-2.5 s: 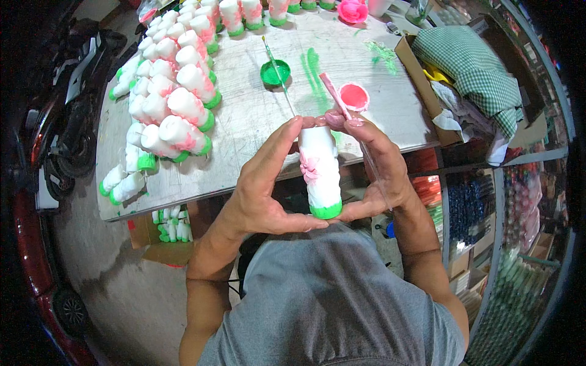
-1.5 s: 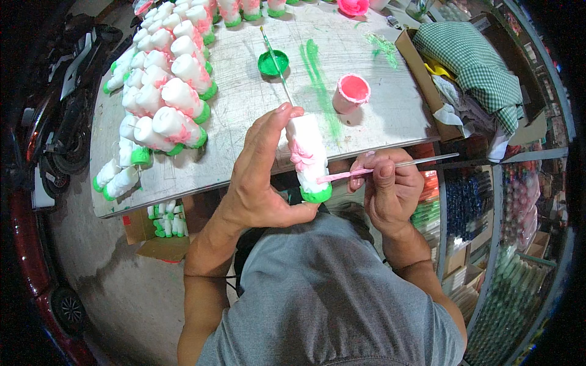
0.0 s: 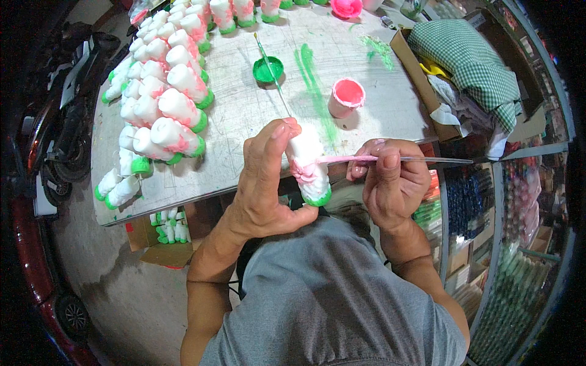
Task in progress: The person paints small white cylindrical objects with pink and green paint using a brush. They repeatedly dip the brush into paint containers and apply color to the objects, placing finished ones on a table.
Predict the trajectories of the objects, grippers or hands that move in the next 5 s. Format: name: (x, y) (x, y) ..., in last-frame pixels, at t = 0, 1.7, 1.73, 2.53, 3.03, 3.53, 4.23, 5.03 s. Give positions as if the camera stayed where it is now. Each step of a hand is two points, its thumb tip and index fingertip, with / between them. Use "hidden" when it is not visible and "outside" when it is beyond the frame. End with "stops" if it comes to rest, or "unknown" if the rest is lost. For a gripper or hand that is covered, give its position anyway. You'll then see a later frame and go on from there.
white cylindrical candle with green base: (309, 165) (310, 175) (310, 175) (304, 143) (306, 145) (306, 145) (305, 149) (305, 151)
pink-stained paintbrush with clear handle: (392, 158) (338, 127) (337, 127) (392, 85) (414, 100) (409, 87) (392, 173) (389, 169)
left hand: (307, 196)/(287, 120) (313, 215)/(268, 113) (313, 214)/(270, 113) (308, 176)/(284, 99) (311, 177)/(288, 100) (310, 178)/(288, 101) (309, 175)/(288, 102) (308, 176)/(294, 107)
right hand: (390, 158)/(378, 151) (330, 208)/(322, 129) (330, 207)/(321, 128) (367, 95)/(373, 92) (396, 101)/(397, 95) (407, 79)/(401, 81) (383, 172)/(384, 164) (374, 167)/(376, 161)

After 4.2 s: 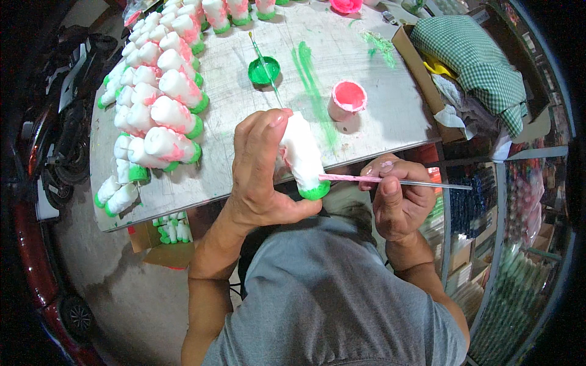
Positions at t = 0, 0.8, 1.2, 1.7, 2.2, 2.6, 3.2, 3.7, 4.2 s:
pink-stained paintbrush with clear handle: (394, 181) (391, 177) (399, 167) (392, 168) (393, 164) (397, 170) (399, 184) (396, 190) (396, 192)
left hand: (308, 181)/(284, 110) (308, 182)/(290, 115) (309, 185)/(273, 110) (312, 187)/(269, 106) (312, 187)/(271, 104) (315, 187)/(276, 106) (316, 191)/(281, 103) (316, 194)/(274, 104) (314, 187)/(270, 112)
right hand: (385, 181)/(386, 171) (376, 175)/(377, 169) (401, 166)/(393, 160) (391, 169)/(387, 160) (389, 165)/(388, 158) (393, 169)/(391, 162) (394, 187)/(399, 177) (388, 188)/(394, 179) (382, 186)/(389, 179)

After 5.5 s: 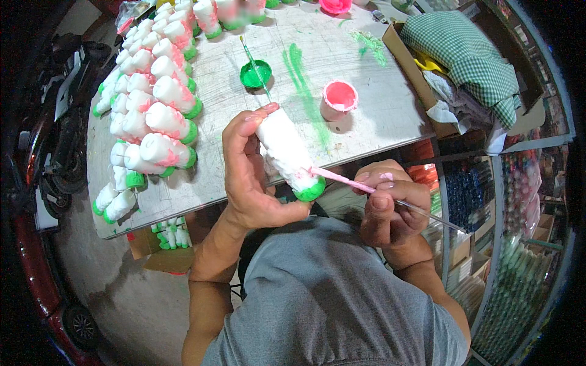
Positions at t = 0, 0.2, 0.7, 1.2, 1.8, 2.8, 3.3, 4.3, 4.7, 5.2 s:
white cylindrical candle with green base: (289, 154) (292, 156) (294, 162) (297, 166) (297, 169) (302, 164) (303, 167) (308, 173) stops
pink-stained paintbrush with clear handle: (386, 195) (384, 192) (386, 160) (384, 138) (384, 147) (398, 163) (398, 171) (392, 149) (388, 145) (397, 188)
left hand: (306, 191)/(259, 115) (310, 194)/(260, 112) (310, 205)/(268, 113) (311, 214)/(274, 116) (309, 215)/(277, 120) (305, 198)/(286, 117) (308, 200)/(284, 120) (312, 200)/(298, 134) (312, 199)/(298, 133) (308, 202)/(293, 123)
right hand: (366, 193)/(378, 185) (364, 191)/(375, 183) (381, 161)/(379, 152) (378, 131)/(373, 137) (378, 136)/(374, 142) (386, 164)/(386, 159) (371, 166)/(378, 161) (387, 138)/(383, 143) (379, 137)/(378, 145) (381, 185)/(389, 175)

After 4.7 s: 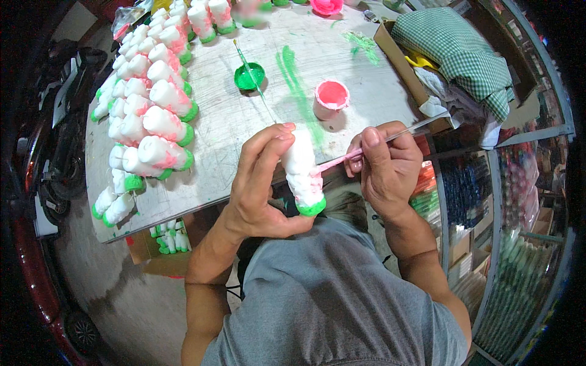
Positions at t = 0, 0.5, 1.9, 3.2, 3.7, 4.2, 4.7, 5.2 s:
white cylindrical candle with green base: (303, 170) (301, 169) (296, 157) (301, 155) (301, 155) (300, 157) stops
pink-stained paintbrush with clear handle: (380, 141) (390, 182) (373, 73) (363, 181) (367, 175) (381, 125) (383, 123) (378, 118)
left hand: (307, 198)/(290, 131) (303, 200)/(285, 122) (305, 192)/(263, 115) (310, 193)/(273, 113) (310, 192)/(273, 113) (311, 197)/(271, 118) stops
right hand: (371, 134)/(370, 142) (374, 180)/(382, 170) (350, 83)/(359, 81) (333, 188)/(350, 167) (347, 180)/(359, 169) (368, 118)/(368, 121) (378, 111)/(372, 116) (375, 106)/(367, 114)

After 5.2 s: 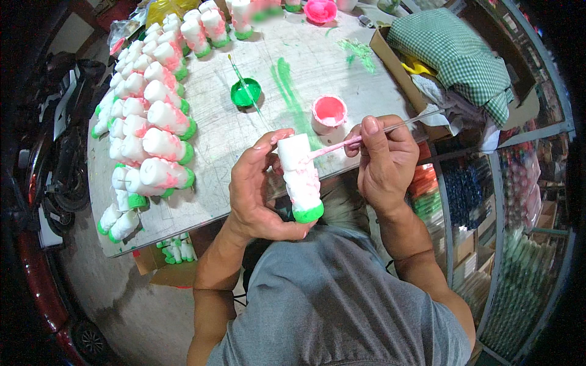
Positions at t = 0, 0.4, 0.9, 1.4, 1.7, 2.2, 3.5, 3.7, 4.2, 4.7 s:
pink-stained paintbrush with clear handle: (375, 133) (376, 134) (361, 189) (383, 138) (383, 135) (387, 180) (382, 166) (397, 148) (374, 94) (409, 141)
left hand: (313, 218)/(267, 142) (313, 218)/(267, 143) (312, 218)/(271, 142) (311, 214)/(276, 143) (313, 215)/(277, 146) (312, 216)/(275, 146) (309, 201)/(286, 152) (309, 199)/(285, 152) (309, 202)/(270, 143) (311, 201)/(271, 139)
right hand: (372, 121)/(365, 129) (359, 132)/(360, 130) (342, 189)/(355, 176) (366, 127)/(363, 129) (364, 128)/(362, 131) (351, 171)/(363, 164) (349, 155)/(357, 153) (370, 137)/(375, 134) (341, 109)/(353, 104) (384, 137)/(393, 130)

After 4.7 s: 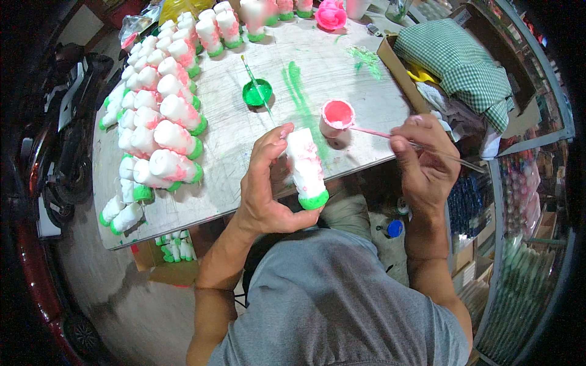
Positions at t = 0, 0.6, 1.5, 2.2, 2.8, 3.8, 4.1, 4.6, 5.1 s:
pink-stained paintbrush with clear handle: (412, 144) (382, 195) (387, 197) (371, 210) (392, 189) (377, 210) (379, 211) (388, 198) (389, 192)
right hand: (389, 139)/(398, 133) (359, 194)/(363, 183) (369, 197)/(371, 187) (342, 208)/(353, 200) (373, 189)/(375, 181) (349, 208)/(358, 197) (350, 209)/(358, 195) (350, 194)/(359, 184) (358, 188)/(365, 180)

